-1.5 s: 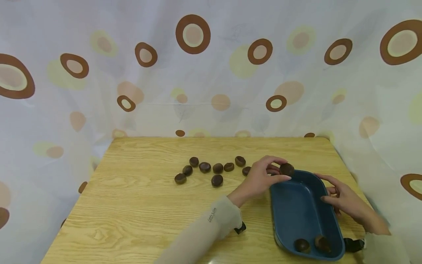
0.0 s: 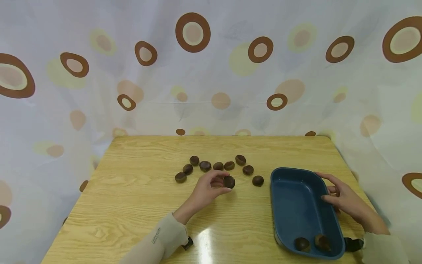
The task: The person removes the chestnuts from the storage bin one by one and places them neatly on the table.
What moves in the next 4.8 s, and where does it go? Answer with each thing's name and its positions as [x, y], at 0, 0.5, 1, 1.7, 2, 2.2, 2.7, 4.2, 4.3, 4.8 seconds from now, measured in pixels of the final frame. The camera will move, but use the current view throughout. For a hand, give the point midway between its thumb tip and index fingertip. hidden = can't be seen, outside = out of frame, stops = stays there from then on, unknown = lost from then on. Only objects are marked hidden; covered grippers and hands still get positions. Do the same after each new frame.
brown chestnut: [229, 182] [219, 187] [218, 191] stops
left hand: [234, 180] [226, 185] [225, 189] [223, 190] [222, 190] [222, 189] [225, 185] [317, 215] [317, 216] [316, 226]
right hand: [316, 182] [316, 181] [316, 181] [316, 182] [316, 182] [316, 181] [316, 177] [324, 179] stops

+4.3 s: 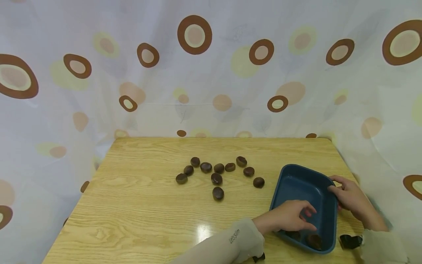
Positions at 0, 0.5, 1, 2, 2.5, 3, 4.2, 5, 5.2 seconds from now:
brown chestnut: [315, 241] [315, 241] [315, 241] [318, 234] [325, 222] [321, 213] [253, 203] [225, 206] [222, 207]
left hand: [318, 217] [318, 228] [318, 235] [320, 230] [325, 217] [321, 209] [258, 199] [231, 201] [228, 201]

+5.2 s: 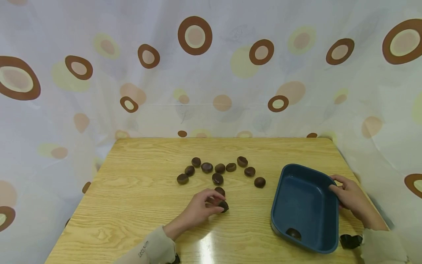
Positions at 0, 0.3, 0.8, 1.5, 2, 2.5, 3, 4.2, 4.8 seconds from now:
brown chestnut: [293, 233] [293, 233] [293, 233] [293, 233] [293, 233] [293, 233] [293, 233] hidden [306, 239]
left hand: [229, 201] [228, 203] [227, 204] [226, 203] [225, 200] [250, 198] [301, 211] [313, 228] [308, 234]

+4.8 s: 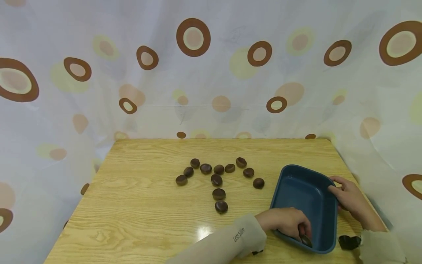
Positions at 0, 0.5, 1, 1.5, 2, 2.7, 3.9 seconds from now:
brown chestnut: [305, 240] [314, 231] [312, 211] [299, 199] [271, 195] [231, 210] [221, 223]
left hand: [307, 235] [313, 229] [310, 210] [297, 199] [272, 196] [235, 209] [228, 220]

